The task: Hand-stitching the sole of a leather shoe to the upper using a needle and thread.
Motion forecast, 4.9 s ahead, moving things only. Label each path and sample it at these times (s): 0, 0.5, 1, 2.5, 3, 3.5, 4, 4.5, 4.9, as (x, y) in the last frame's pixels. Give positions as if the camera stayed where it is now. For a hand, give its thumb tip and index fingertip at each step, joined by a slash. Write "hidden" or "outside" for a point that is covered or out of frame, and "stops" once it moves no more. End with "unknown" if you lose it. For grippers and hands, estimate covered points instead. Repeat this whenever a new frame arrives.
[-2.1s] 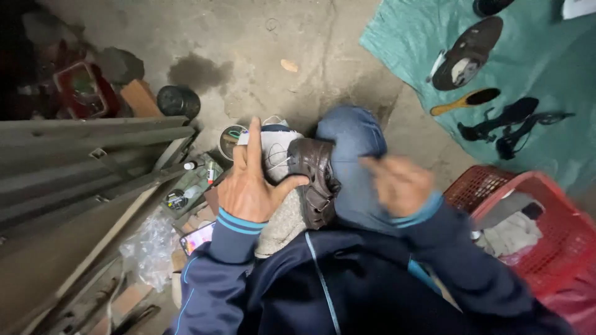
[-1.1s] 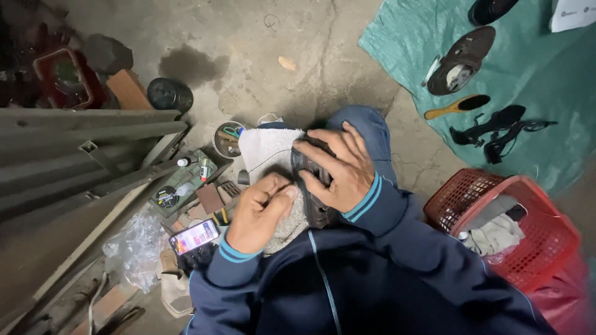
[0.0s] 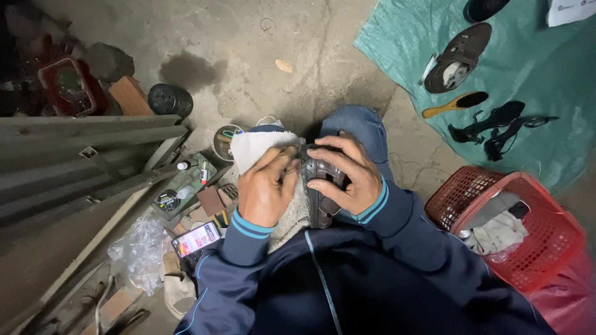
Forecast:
stitching awl needle: (291, 167) (275, 171) (297, 178) (295, 179) (271, 182) hidden hidden hidden hidden
thin dark thread: (284, 145) (279, 152) (260, 159) (260, 162) (285, 174) (268, 187) (269, 176) (288, 170) (260, 175)
left hand: (295, 162)/(298, 155) (280, 177)/(281, 174) (297, 165)/(305, 160) (294, 166)/(306, 159) (269, 213)/(270, 215) (42, 298)/(56, 300) (224, 216)/(188, 197) (314, 176)/(267, 136) (308, 178)/(295, 188)
right hand: (307, 183)/(310, 152) (308, 180)/(310, 151) (317, 184)/(321, 151) (313, 183)/(320, 153) (302, 177)/(304, 148) (336, 179)/(341, 156) (339, 182)/(342, 182) (360, 149)/(353, 156) (430, 146)/(417, 167)

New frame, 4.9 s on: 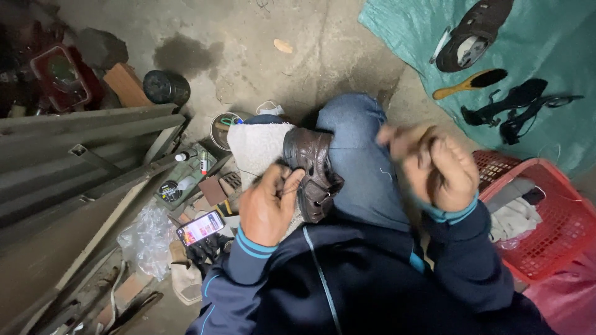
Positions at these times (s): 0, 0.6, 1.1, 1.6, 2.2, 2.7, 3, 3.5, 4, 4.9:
brown leather sandal shoe: (314, 174) (312, 174) (318, 175) (315, 176) (301, 173) (308, 186) (309, 183) (309, 181) (311, 178) (320, 172)
stitching awl needle: hidden hidden hidden hidden (252, 204) (262, 192) (267, 186) (272, 184) (283, 169) (295, 160)
thin dark thread: (251, 173) (255, 175) (258, 176) (251, 174) (264, 162) (269, 170) (269, 170) (269, 170) hidden hidden
left hand: (303, 175)/(290, 185) (292, 173)/(304, 176) (300, 174)/(310, 178) (283, 177)/(293, 179) (248, 207)/(238, 185) (264, 218)/(265, 195) (268, 212)/(273, 188) (265, 214)/(273, 186) (252, 202)/(271, 178) (280, 182)/(301, 156)
right hand: (435, 142)/(420, 164) (335, 171)/(327, 144) (352, 197)/(332, 181) (352, 190)/(351, 159) (278, 164)/(290, 133) (302, 194)/(307, 166) (301, 193)/(306, 167) (302, 191)/(305, 166) (302, 189)/(306, 166) (307, 186)/(310, 164)

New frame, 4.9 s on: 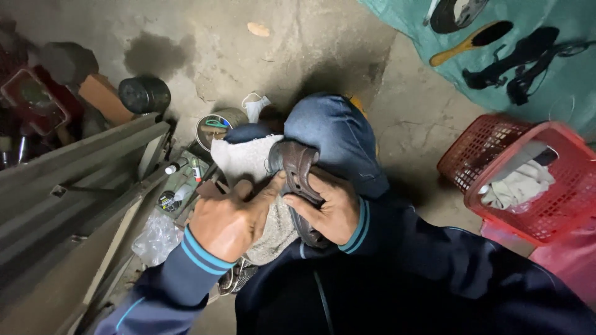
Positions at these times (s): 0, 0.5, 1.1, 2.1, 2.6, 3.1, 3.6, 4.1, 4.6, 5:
brown leather sandal shoe: (299, 189) (298, 195) (296, 194) (293, 194) (291, 195) (295, 194) (288, 198) (289, 192) (291, 193) (298, 196)
stitching awl needle: (273, 175) hidden hidden (257, 178) (255, 183) (253, 188) (251, 194) (251, 184) (247, 185) (245, 186)
thin dark thread: hidden hidden hidden hidden (240, 189) (252, 185) (254, 183) (254, 179) (251, 188) (253, 174)
left hand: (260, 200)/(279, 170) (259, 188)/(259, 187) (263, 179)/(257, 184) (268, 181)/(251, 184) (267, 214)/(213, 179) (282, 211)/(229, 161) (273, 183)/(254, 186) (264, 188)/(265, 213) (253, 196)/(251, 227) (248, 191)/(241, 191)
right hand: (289, 201)/(289, 178) (406, 126)/(427, 123) (344, 212)/(332, 214) (301, 169)/(293, 159) (297, 170)/(280, 164) (357, 183)/(356, 159) (274, 200)/(276, 171) (272, 182)/(279, 171) (275, 187)/(286, 176) (277, 191)/(286, 179)

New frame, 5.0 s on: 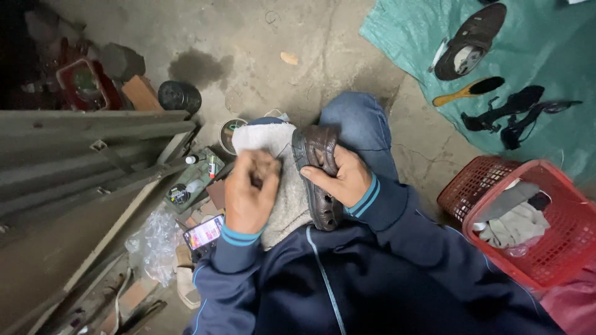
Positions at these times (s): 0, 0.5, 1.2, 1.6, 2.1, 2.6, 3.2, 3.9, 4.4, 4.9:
stitching awl needle: (274, 160) (281, 168) (267, 189) (259, 201) (283, 194) hidden hidden (262, 196) (281, 180) (284, 180)
thin dark thread: (283, 150) (278, 158) (274, 166) (269, 165) (287, 185) (249, 172) (255, 166) (285, 161) stops
left hand: (276, 166)/(270, 163) (292, 163)/(294, 155) (169, 263)/(176, 272) (289, 183)/(245, 154) (285, 173)/(287, 169) (292, 178)/(303, 176) (294, 175)/(306, 175) (267, 206)/(260, 179) (280, 206)/(289, 181) (278, 206)/(287, 179)
right hand: (301, 169)/(309, 162) (303, 174)/(311, 162) (327, 163)/(328, 163) (321, 159)/(335, 171) (386, 166)/(401, 187) (337, 161)/(318, 150) (358, 178)/(334, 170) (310, 183)/(314, 153) (315, 187)/(318, 160) (315, 187)/(318, 161)

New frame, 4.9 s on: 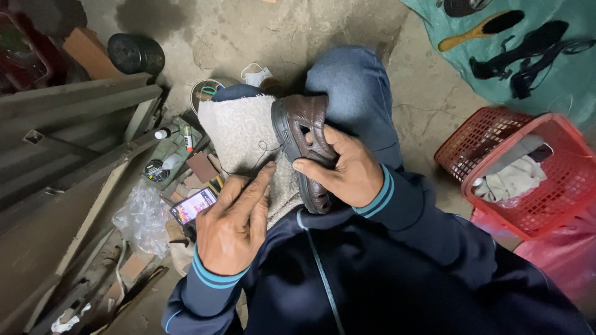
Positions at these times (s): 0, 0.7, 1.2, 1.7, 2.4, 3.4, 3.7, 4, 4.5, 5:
stitching awl needle: (264, 165) (264, 163) (263, 161) (272, 144) (274, 146) hidden hidden hidden (259, 150) (246, 173)
left hand: (259, 196)/(267, 165) (260, 196)/(268, 166) (256, 196)/(266, 165) (251, 177)/(272, 143) (275, 155)/(267, 158) (273, 141)/(261, 150) (281, 144)/(267, 151) (283, 145)/(270, 152) (285, 154)/(241, 159) (288, 179)/(239, 159)
right hand: (303, 169)/(305, 136) (300, 169)/(300, 137) (297, 168)/(298, 138) (293, 158)/(300, 145) (295, 167)/(302, 143) (362, 160)/(346, 168) (321, 135)/(309, 130) (311, 142)/(294, 126) (320, 135)/(311, 125) (320, 132)/(311, 136)

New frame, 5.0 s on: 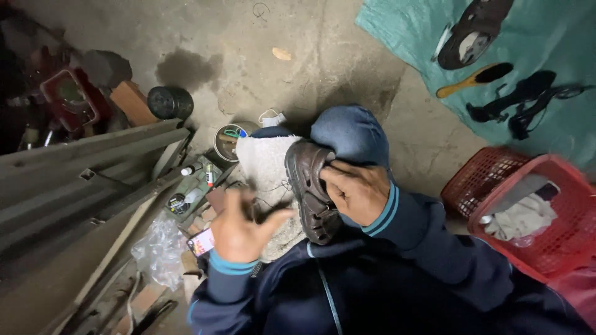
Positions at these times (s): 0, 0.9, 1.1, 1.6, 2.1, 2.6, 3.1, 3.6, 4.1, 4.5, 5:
stitching awl needle: (258, 209) (264, 205) (260, 208) (286, 212) (292, 233) (285, 208) (278, 210) (271, 212) (265, 214) (286, 210) (291, 202)
thin dark thread: (276, 189) (280, 190) (285, 189) (288, 185) (265, 203) (262, 190) (272, 193) (269, 193) (269, 188) (243, 209) (248, 203)
left hand: (296, 215)/(252, 197) (273, 213)/(264, 226) (271, 215)/(257, 223) (296, 203)/(296, 209) (291, 207)/(288, 240) (290, 194)/(283, 182) (212, 270)/(217, 268) (186, 267)/(189, 281) (272, 191)/(260, 172) (295, 196)/(298, 202) (300, 192)/(299, 208)
right hand: (323, 173)/(315, 176) (303, 192)/(311, 171) (308, 191)/(312, 170) (305, 186)/(311, 170) (301, 186)/(309, 176) (307, 191)/(314, 174) (312, 192)/(325, 178) (397, 150)/(408, 157) (359, 164)/(350, 191) (331, 179)/(312, 170) (352, 189)/(334, 185)

